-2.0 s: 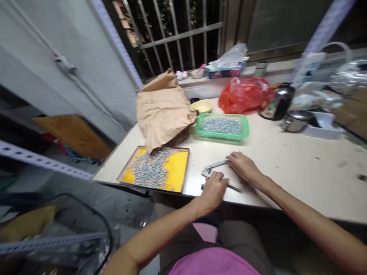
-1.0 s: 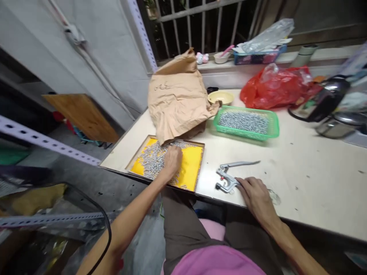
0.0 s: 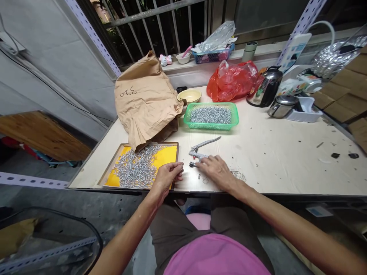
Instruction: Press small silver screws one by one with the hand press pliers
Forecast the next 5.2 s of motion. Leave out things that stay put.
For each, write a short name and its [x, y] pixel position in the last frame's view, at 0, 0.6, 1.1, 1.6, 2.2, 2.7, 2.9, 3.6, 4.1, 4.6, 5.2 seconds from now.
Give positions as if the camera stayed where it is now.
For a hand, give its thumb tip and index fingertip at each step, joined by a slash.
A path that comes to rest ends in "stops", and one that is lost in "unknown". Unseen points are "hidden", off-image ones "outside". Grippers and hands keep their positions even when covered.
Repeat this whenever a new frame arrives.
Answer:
silver hand press pliers: [200, 154] [199, 153] [202, 157] [207, 158] [208, 159] [207, 161] [206, 161] [207, 162] [216, 159] [216, 162] [205, 163]
small silver screw: [183, 163] [185, 160] [194, 162] [201, 168] [201, 171] [201, 171] [200, 171] [200, 171] hidden hidden hidden
left hand: [186, 166]/[183, 165] [187, 160]/[184, 162] [196, 157]/[193, 162] [205, 165]/[199, 171] [205, 170]/[200, 172] [204, 171]/[200, 173] [202, 171]/[200, 173] [201, 168]/[199, 172] [215, 166]/[214, 153] [216, 165]/[214, 165] [231, 185]/[228, 171]
right hand: [203, 168]/[198, 166] [209, 123]/[204, 127] [215, 160]/[213, 163] [219, 162]/[217, 165] [218, 166]/[216, 159] [217, 167]/[212, 149] [216, 168]/[213, 150] [218, 167]/[217, 156] [218, 168]/[218, 156] [220, 165]/[220, 165] [219, 151]/[221, 151]

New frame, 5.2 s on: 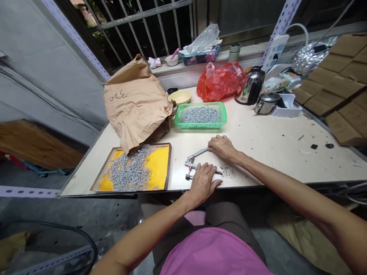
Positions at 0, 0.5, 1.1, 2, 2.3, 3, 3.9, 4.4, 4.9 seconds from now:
small silver screw: hidden hidden hidden [158, 152] [188, 167] [189, 170] [190, 176] stops
left hand: [221, 181]/[219, 168] [223, 194]/[220, 176] [152, 152]/[152, 152] [159, 153]/[161, 155] [191, 167]/[189, 168] [193, 169]/[189, 174] [195, 176]/[188, 180] [194, 176]/[189, 179] [191, 173]/[188, 175]
right hand: [210, 149]/[212, 150] [184, 174]/[186, 177] [191, 135]/[192, 134] [205, 169]/[205, 171] [206, 169]/[205, 170] [209, 169]/[204, 170] [206, 170]/[205, 171] [208, 172]/[200, 152] [208, 170]/[200, 157]

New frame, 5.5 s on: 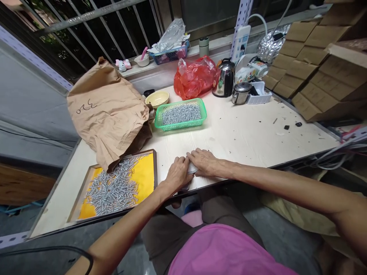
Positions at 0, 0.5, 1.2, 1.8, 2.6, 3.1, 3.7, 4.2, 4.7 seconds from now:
silver hand press pliers: [191, 167] [190, 169] [182, 176] [177, 178] [178, 179] [182, 177] [183, 175] stops
left hand: [191, 173]/[190, 162] [188, 174]/[190, 172] [213, 196]/[207, 180] [135, 171]/[137, 169] [131, 167]/[134, 170] [175, 182]/[171, 185] [182, 184]/[175, 192] stops
right hand: [196, 172]/[187, 157] [194, 173]/[194, 170] [187, 165]/[186, 165] [174, 191]/[176, 193] [170, 117]/[166, 112] [196, 180]/[198, 180] [198, 173]/[199, 175] [196, 177]/[188, 161] [193, 178]/[186, 158]

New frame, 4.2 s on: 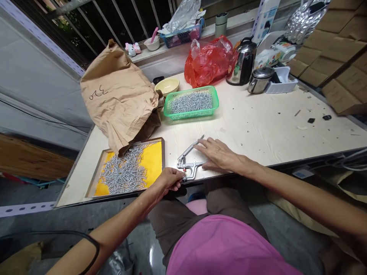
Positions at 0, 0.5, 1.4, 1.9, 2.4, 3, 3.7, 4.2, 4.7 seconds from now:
silver hand press pliers: [190, 162] [190, 163] [196, 161] [197, 156] [192, 158] [181, 164] [188, 164] [187, 164] [198, 165]
left hand: [188, 174]/[183, 180] [188, 174]/[184, 179] [196, 170]/[197, 155] [196, 163]/[196, 153] [193, 159]/[194, 160] [197, 181]/[198, 165] [173, 181]/[176, 176] [181, 170]/[178, 174] [189, 171]/[185, 175]
right hand: [203, 167]/[196, 150] [200, 167]/[194, 148] [202, 164]/[190, 149] [199, 165]/[199, 152] [198, 161]/[200, 159] [190, 141]/[186, 129] [201, 168]/[203, 165] [199, 166]/[200, 167] [213, 170]/[214, 173]

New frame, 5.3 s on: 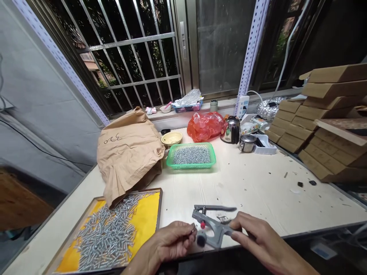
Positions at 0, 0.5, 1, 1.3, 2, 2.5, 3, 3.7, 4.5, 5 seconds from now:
silver hand press pliers: [214, 224] [213, 228] [200, 225] [194, 223] [191, 217] [191, 217] [189, 215] [188, 223] [191, 221] [196, 220]
small silver screw: [195, 227] [169, 155] hidden hidden hidden hidden hidden hidden hidden hidden
small silver screw: hidden hidden hidden hidden [181, 223] [181, 229] [181, 232] [183, 243] hidden hidden
left hand: [195, 224]/[193, 231] [169, 161]/[170, 160] [148, 198]/[149, 198] [149, 199]/[151, 200] [184, 222]/[181, 226] [185, 226]/[180, 233] [183, 231]/[181, 236] [189, 241]/[183, 248] [193, 236]/[190, 220] [198, 228]/[197, 221]
right hand: [233, 231]/[233, 238] [234, 248]/[226, 242] [215, 238]/[212, 237] [209, 232]/[206, 231] [202, 222]/[204, 224] [203, 223]/[204, 224] [205, 217]/[203, 221] [199, 229]/[193, 206] [200, 228]/[198, 211] [201, 223]/[201, 218]

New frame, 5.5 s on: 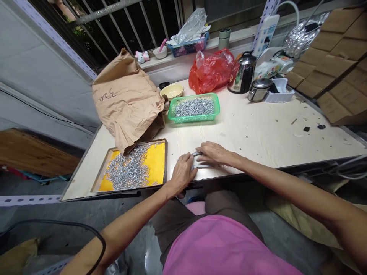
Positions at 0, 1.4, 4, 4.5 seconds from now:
silver hand press pliers: [197, 160] [189, 165] hidden hidden
left hand: [196, 169]/[197, 159] [170, 160]/[172, 159] unknown
right hand: [199, 160]/[199, 155] [187, 109]/[183, 99] unknown

